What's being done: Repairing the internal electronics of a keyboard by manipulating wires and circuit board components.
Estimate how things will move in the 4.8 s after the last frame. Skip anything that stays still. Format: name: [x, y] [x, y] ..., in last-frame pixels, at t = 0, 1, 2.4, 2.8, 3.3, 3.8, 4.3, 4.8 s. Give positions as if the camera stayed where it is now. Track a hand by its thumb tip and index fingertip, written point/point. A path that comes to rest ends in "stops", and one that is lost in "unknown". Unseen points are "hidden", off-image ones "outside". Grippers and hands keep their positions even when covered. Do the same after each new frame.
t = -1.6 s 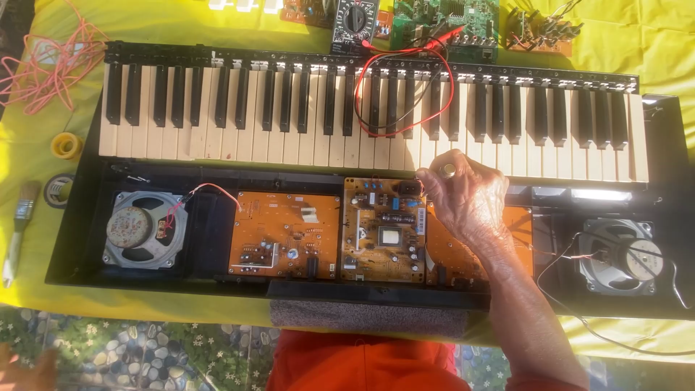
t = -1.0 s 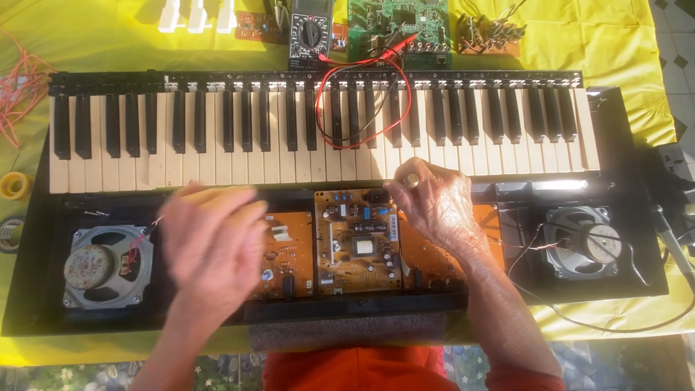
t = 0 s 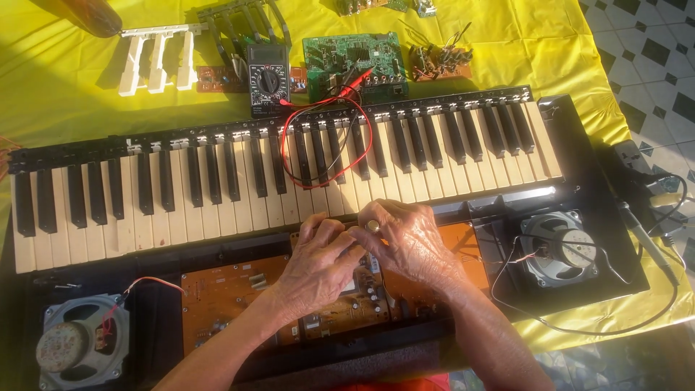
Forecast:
clear-handled tester screwdriver with brass cap: [369, 228] [376, 222] [374, 222] [371, 222] [368, 224] [386, 219] [385, 220] [378, 223]
left hand: [356, 258]/[359, 256] [350, 252]/[364, 240] [353, 253]/[360, 248] [353, 252]/[361, 245] [355, 252]/[361, 246] [353, 252]/[359, 247] [345, 249]/[357, 249] [363, 254]/[369, 235]
right hand: [350, 230]/[367, 230] [362, 222]/[373, 219] [354, 221]/[373, 224] [350, 221]/[369, 226] [351, 222]/[370, 231] [362, 219]/[378, 222] stops

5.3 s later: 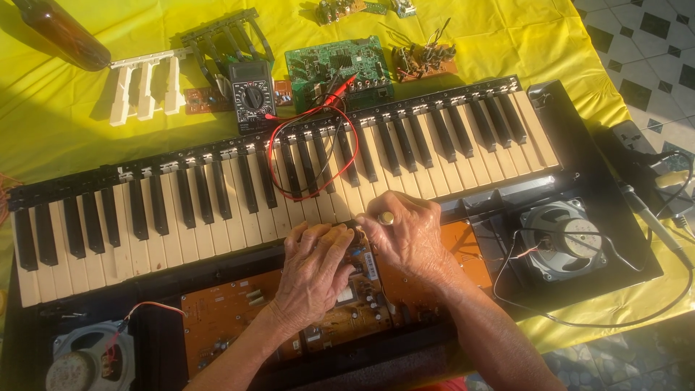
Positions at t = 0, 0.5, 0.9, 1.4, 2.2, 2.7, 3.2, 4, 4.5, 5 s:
clear-handled tester screwdriver with brass cap: [381, 220] [366, 232] [371, 218] [373, 224] [371, 221] [374, 221] [379, 212] stops
right hand: [363, 216]/[374, 216] [347, 231]/[358, 227] [352, 220]/[366, 215] [356, 216]/[368, 220] [350, 224]/[365, 219] [358, 216]/[370, 219] [365, 212]/[374, 212] [379, 193]/[384, 197] [369, 200]/[377, 203] [359, 202]/[374, 212]

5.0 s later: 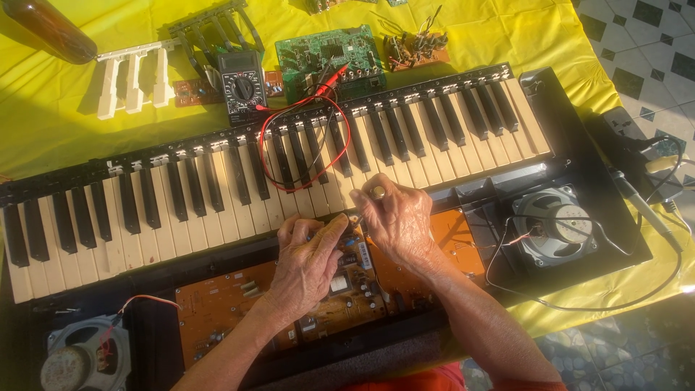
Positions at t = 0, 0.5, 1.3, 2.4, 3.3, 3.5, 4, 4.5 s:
clear-handled tester screwdriver with brass cap: [371, 200] [371, 198] [363, 208] [358, 212] [362, 232] [353, 241] [362, 229] [345, 240]
left hand: [338, 249]/[346, 218] [338, 249]/[346, 219] [338, 249]/[348, 220] [337, 247]/[346, 222] [337, 246]/[342, 215] [334, 246]/[339, 235] [336, 248]/[344, 228] [335, 245]/[339, 236]
right hand: [352, 191]/[367, 200] [357, 185]/[366, 193] [345, 207]/[361, 212] [337, 209]/[356, 216] [349, 219]/[361, 227] [340, 232]/[352, 238] [344, 240]/[358, 235] [342, 239]/[353, 245]

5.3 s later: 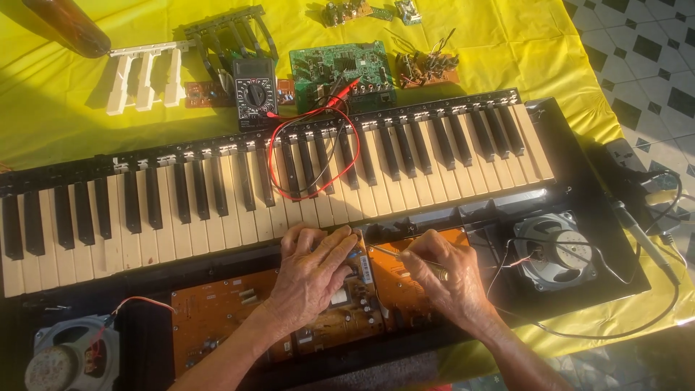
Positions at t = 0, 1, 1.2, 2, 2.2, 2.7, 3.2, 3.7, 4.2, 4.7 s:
clear-handled tester screwdriver with brass cap: [413, 262] [397, 277] [410, 275] [383, 315] [403, 305] [405, 304] [423, 296] [410, 331] [451, 301] [411, 284]
left hand: [351, 268]/[353, 236] [360, 281]/[357, 236] [360, 281]/[357, 237] [351, 268]/[349, 243] stops
right hand: [405, 255]/[411, 255] [388, 271]/[396, 281] [408, 265]/[412, 276] [385, 367]/[385, 348] [394, 339]/[400, 332] [402, 330]/[400, 331] [412, 340]/[417, 328] [399, 351]/[398, 327] [455, 311]/[457, 301] [407, 289]/[417, 280]

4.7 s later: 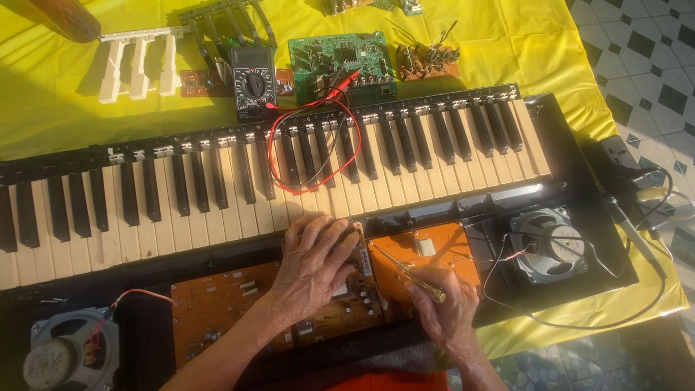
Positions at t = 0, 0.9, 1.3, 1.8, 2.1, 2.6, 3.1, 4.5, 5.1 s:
clear-handled tester screwdriver with brass cap: [413, 276] [409, 271] [408, 268] [385, 218] [361, 219] [372, 242] [375, 242] [379, 230] [387, 237]
left hand: [353, 264]/[353, 237] [353, 266]/[354, 235] [354, 265]/[354, 235] [355, 268]/[355, 234] [354, 266]/[354, 234] [364, 261]/[364, 229] [392, 250]/[378, 249] [391, 243]/[366, 245] [397, 241]/[385, 241]
right hand: [408, 281]/[418, 272] [406, 276]/[417, 266] [403, 272]/[412, 264] [380, 215]/[384, 196] [358, 217]/[362, 210] [369, 249]/[369, 226] [374, 247]/[376, 230] [387, 326]/[385, 326] [408, 253]/[404, 235]

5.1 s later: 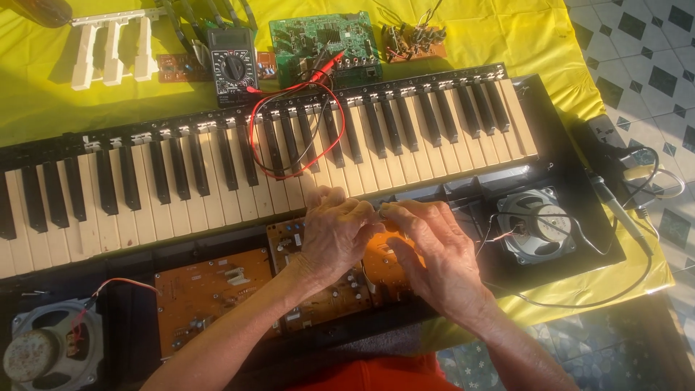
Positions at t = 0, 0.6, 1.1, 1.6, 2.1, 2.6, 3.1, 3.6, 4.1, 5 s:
clear-handled tester screwdriver with brass cap: [374, 220] [359, 219] [365, 208] [362, 215] [360, 218] [377, 230] [376, 250] [376, 256] [392, 246] [393, 294]
left hand: [384, 225]/[372, 225] [373, 212]/[358, 223] [376, 221]/[360, 227] [373, 230]/[363, 233] [369, 231]/[363, 229] [359, 238]/[357, 231] [351, 230]/[348, 223] [345, 224]/[351, 222] [332, 170]/[339, 138] [377, 293]/[381, 280]
right hand: [392, 234]/[388, 216] [355, 215]/[353, 219] [355, 218]/[368, 209] [358, 227]/[359, 222] [350, 225]/[352, 214] [377, 232]/[384, 222] [384, 260]/[388, 258] [379, 261]/[382, 265] [393, 255]/[398, 256] [504, 284]/[526, 230]

